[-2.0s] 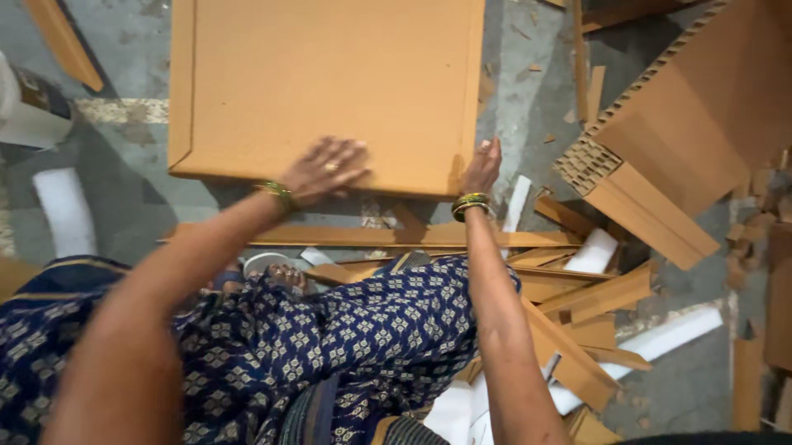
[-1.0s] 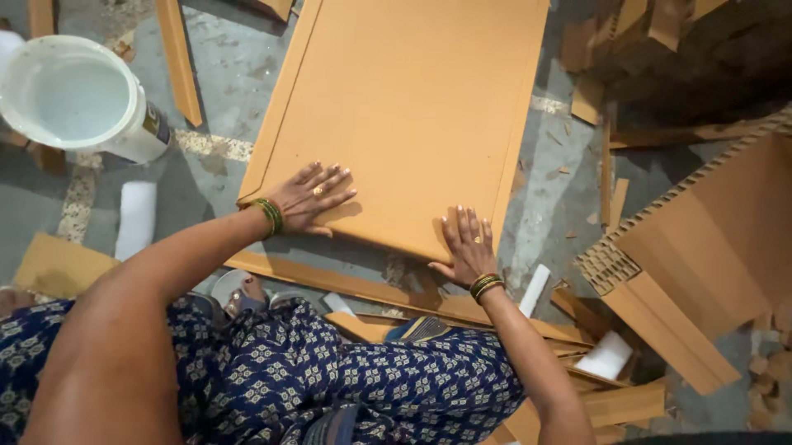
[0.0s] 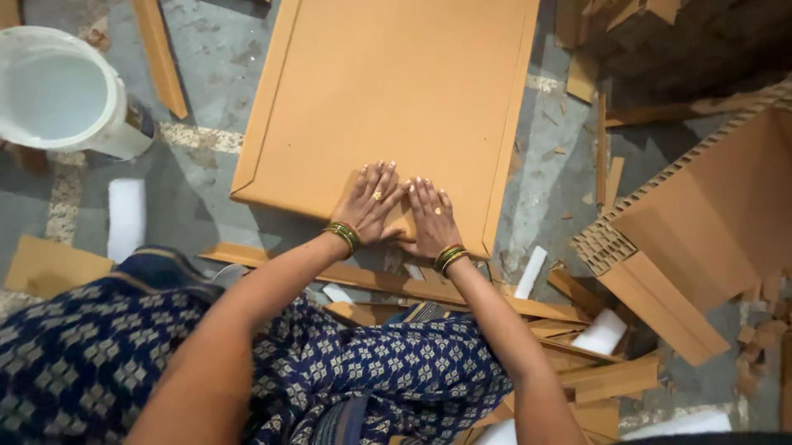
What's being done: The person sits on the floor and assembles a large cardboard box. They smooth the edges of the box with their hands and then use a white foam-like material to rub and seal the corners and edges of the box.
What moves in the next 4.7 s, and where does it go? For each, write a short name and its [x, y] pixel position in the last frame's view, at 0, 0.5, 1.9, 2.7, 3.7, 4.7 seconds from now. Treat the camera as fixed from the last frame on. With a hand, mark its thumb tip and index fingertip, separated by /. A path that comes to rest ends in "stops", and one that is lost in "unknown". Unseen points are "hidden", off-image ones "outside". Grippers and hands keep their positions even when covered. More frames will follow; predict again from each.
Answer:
left hand: [400, 233]/[404, 183] [309, 193]/[314, 154] [438, 230]/[442, 192] [287, 129]/[268, 85] [460, 260]/[467, 207] [232, 203]/[278, 172]
right hand: [399, 247]/[415, 188] [435, 227]/[461, 191] [473, 205]/[510, 185] [474, 211]/[511, 191] [476, 208]/[511, 192] [474, 252]/[483, 208]

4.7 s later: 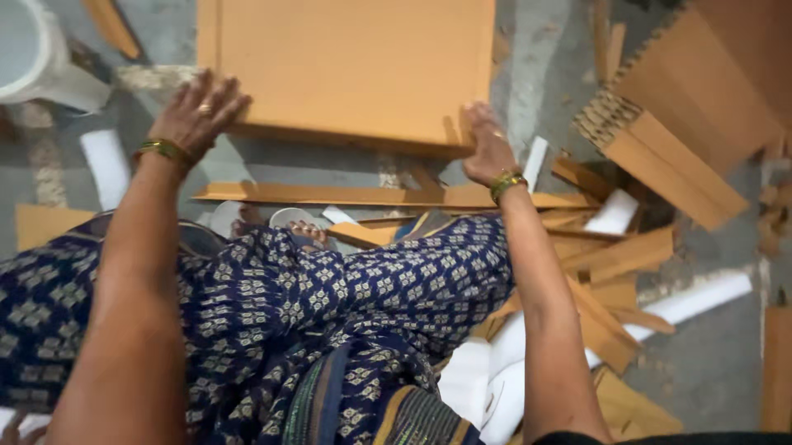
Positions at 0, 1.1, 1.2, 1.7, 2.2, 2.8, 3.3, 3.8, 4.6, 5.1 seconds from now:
large flat cardboard box: [344, 68] [344, 68] [344, 68] [335, 57] [345, 48] [345, 63] [336, 66] [338, 41] stops
left hand: [209, 134]/[249, 93] [224, 121]/[235, 81] [228, 112]/[197, 68] [221, 74]/[219, 88] [223, 71]/[221, 87] [168, 52]/[183, 96] [214, 53]/[191, 61] [250, 89]/[181, 63] stops
right hand: [469, 157]/[472, 106] [459, 158]/[467, 114] [485, 124]/[515, 95] [477, 127]/[468, 135] [479, 124]/[471, 133] [505, 121]/[495, 130] [547, 125]/[529, 120] [536, 122]/[532, 116] [529, 128]/[539, 124] [505, 133]/[509, 127]

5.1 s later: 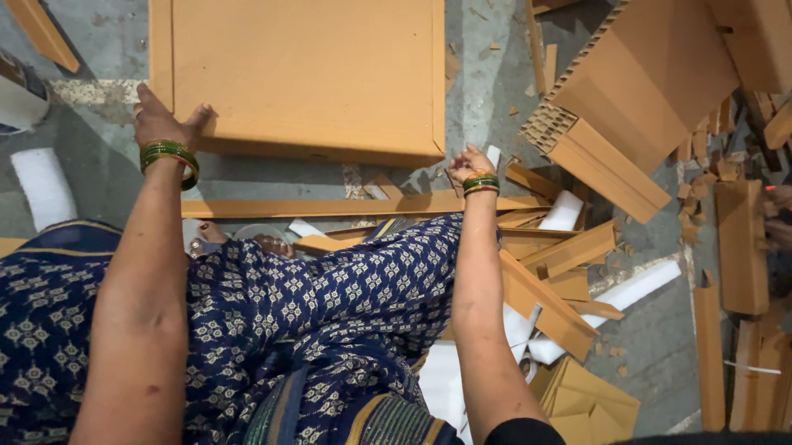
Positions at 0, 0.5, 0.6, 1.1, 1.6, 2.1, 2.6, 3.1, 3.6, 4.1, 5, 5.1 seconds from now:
left hand: [210, 112]/[133, 85] [212, 110]/[137, 84] [210, 112]/[135, 84] [219, 110]/[151, 79] [221, 107]/[159, 84] [220, 106]/[152, 82] [227, 112]/[154, 83] [219, 105]/[158, 80] [218, 103]/[152, 78] [219, 102]/[157, 79] [219, 102]/[152, 76] [219, 103]/[151, 77]
right hand: [464, 144]/[467, 138] [460, 152]/[471, 144] [464, 151]/[476, 146] [457, 164]/[462, 165] [453, 159]/[457, 157] [455, 158]/[456, 154] [486, 136]/[487, 127] [516, 126]/[521, 125] [504, 140]/[525, 126] [500, 142]/[519, 130] [501, 134]/[529, 134] [500, 136]/[525, 140]

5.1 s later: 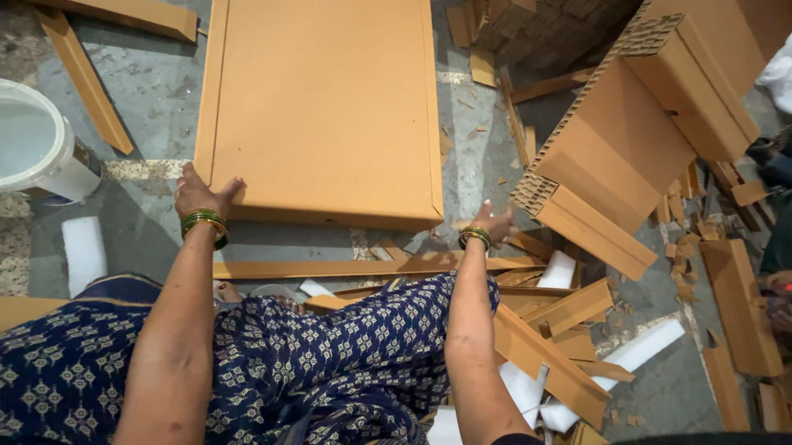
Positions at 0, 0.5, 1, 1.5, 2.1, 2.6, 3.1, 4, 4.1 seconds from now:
left hand: [241, 183]/[186, 164] [240, 185]/[187, 167] [247, 186]/[204, 168] [242, 180]/[190, 158] [240, 179]/[186, 157] [243, 178]/[186, 148] [333, 185]/[323, 143] [368, 162]/[360, 133] [369, 162]/[356, 133]
right hand: [489, 205]/[511, 208] [492, 219]/[510, 201] [510, 196]/[509, 203] [495, 197]/[499, 199] [480, 201]/[487, 199] [488, 195]/[485, 196] [482, 200]/[485, 200] [454, 155]/[483, 147] [463, 145]/[478, 150]

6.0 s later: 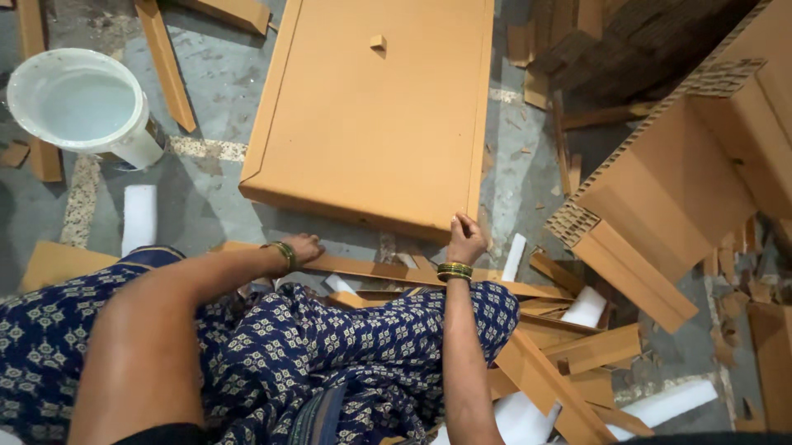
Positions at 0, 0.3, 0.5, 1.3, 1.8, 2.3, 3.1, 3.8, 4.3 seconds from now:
small folded cardboard corner piece: [377, 43] [377, 43] [377, 43] [353, 157] [349, 167] stops
left hand: [310, 256]/[319, 252] [350, 176]/[356, 179] [273, 28]/[265, 13] [347, 151]/[340, 156] [432, 200]/[428, 194] [423, 198]/[419, 194] [412, 184]/[416, 191] [359, 250]/[362, 242] [411, 221]/[399, 234]
right hand: [456, 218]/[459, 213] [459, 214]/[463, 208] [458, 210]/[460, 206] [469, 210]/[442, 200] [477, 212]/[442, 193] [471, 209]/[424, 193] [489, 222]/[475, 208] [502, 223]/[488, 203] [491, 215]/[466, 194]

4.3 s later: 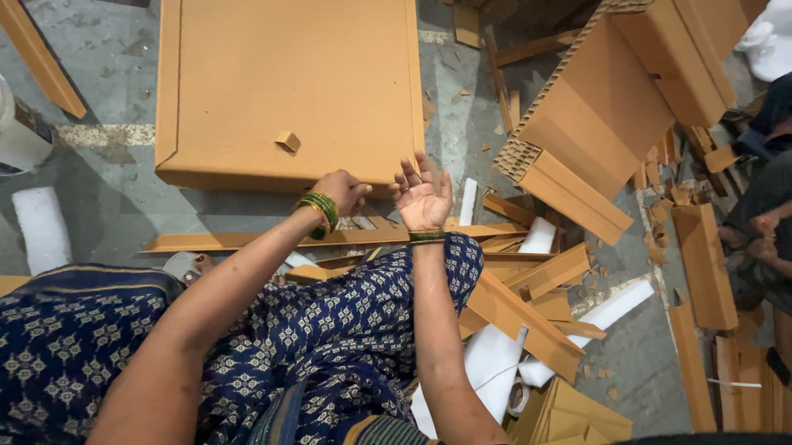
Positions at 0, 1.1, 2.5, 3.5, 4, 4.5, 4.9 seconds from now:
left hand: [366, 191]/[357, 206] [369, 247]/[378, 231] [369, 174]/[364, 189] [389, 189]/[390, 180] [369, 212]/[356, 192] [371, 198]/[355, 206] [376, 218]/[369, 209]
right hand: [448, 172]/[419, 154] [360, 197]/[353, 182] [457, 180]/[422, 155] [433, 178]/[396, 158] [390, 176]/[374, 168] [385, 174]/[373, 159] [403, 174]/[384, 177]

